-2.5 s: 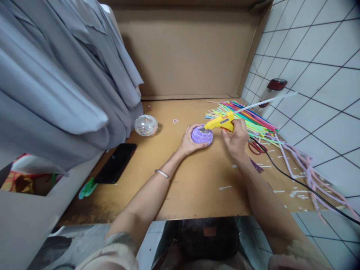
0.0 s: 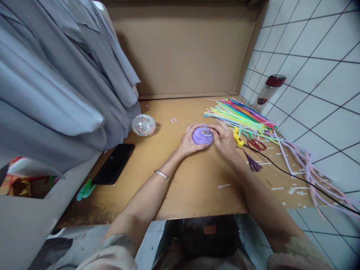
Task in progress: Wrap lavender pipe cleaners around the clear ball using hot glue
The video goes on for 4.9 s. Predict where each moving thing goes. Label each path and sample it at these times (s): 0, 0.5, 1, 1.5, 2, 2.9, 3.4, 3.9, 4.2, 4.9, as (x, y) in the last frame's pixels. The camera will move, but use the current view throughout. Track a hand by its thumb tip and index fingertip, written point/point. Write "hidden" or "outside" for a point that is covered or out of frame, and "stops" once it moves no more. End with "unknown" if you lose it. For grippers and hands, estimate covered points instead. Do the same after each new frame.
right hand: (211, 129)/(204, 128) (211, 132)/(203, 132) (211, 134)/(203, 134) (209, 135)/(202, 134) (209, 135)/(202, 135) (209, 134)/(202, 134) (209, 134)/(202, 134) (208, 134)/(201, 133) stops

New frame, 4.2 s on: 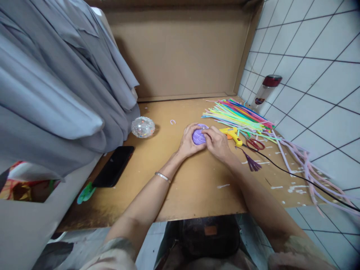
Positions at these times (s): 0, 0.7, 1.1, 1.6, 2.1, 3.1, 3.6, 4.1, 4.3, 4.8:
yellow hot glue gun: (232, 134) (232, 134) (232, 134) (232, 134) (232, 134) (232, 134) (232, 134) (227, 131) (227, 132) (234, 119)
left hand: (206, 143)/(201, 129) (206, 143)/(200, 129) (206, 143)/(201, 129) (207, 145)/(202, 130) (208, 146)/(203, 130) (203, 131)/(201, 130) (203, 131)/(200, 130) (199, 129)/(196, 128) stops
right hand: (206, 135)/(199, 134) (205, 136)/(198, 133) (206, 135)/(197, 134) (207, 134)/(199, 135) (208, 134)/(201, 135) (207, 134)/(202, 136) (208, 136)/(203, 137) (221, 133)/(228, 129) (224, 137)/(233, 132) (229, 125)/(236, 123)

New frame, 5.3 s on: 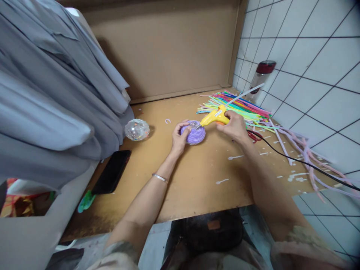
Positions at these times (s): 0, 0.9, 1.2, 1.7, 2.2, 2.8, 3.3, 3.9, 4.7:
yellow hot glue gun: (217, 117) (216, 117) (215, 117) (222, 125) (223, 129) stops
right hand: (217, 124)/(220, 121) (216, 125)/(221, 124) (215, 124)/(218, 126) (221, 125)/(227, 122) (198, 130)/(196, 131) (199, 129)/(197, 131) (198, 130)/(196, 133) (198, 130)/(195, 134) (196, 131)/(194, 136)

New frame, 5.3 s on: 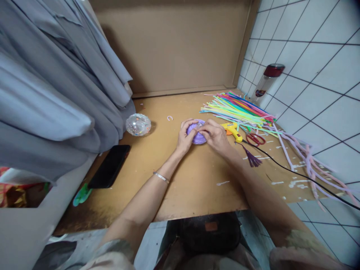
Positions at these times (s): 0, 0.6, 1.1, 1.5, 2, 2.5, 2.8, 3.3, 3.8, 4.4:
right hand: (200, 130)/(196, 134) (202, 130)/(200, 131) (201, 129)/(199, 133) (201, 129)/(199, 133) (201, 129)/(200, 133) (200, 128)/(193, 127) (198, 127)/(193, 126) (201, 129)/(196, 125) (199, 128)/(194, 125) (198, 128)/(192, 124)

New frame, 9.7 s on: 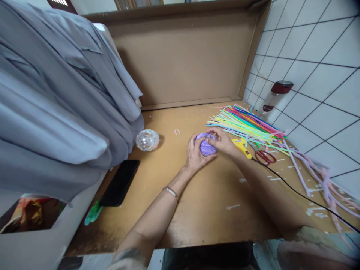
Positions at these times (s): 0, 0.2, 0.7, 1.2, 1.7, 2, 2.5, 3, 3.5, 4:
left hand: (216, 156)/(205, 138) (216, 154)/(205, 138) (212, 153)/(203, 137) (215, 156)/(204, 138) (207, 152)/(197, 138) stops
right hand: (208, 141)/(205, 134) (207, 140)/(205, 135) (214, 140)/(212, 135) (215, 146)/(213, 140) (206, 152)/(207, 142) stops

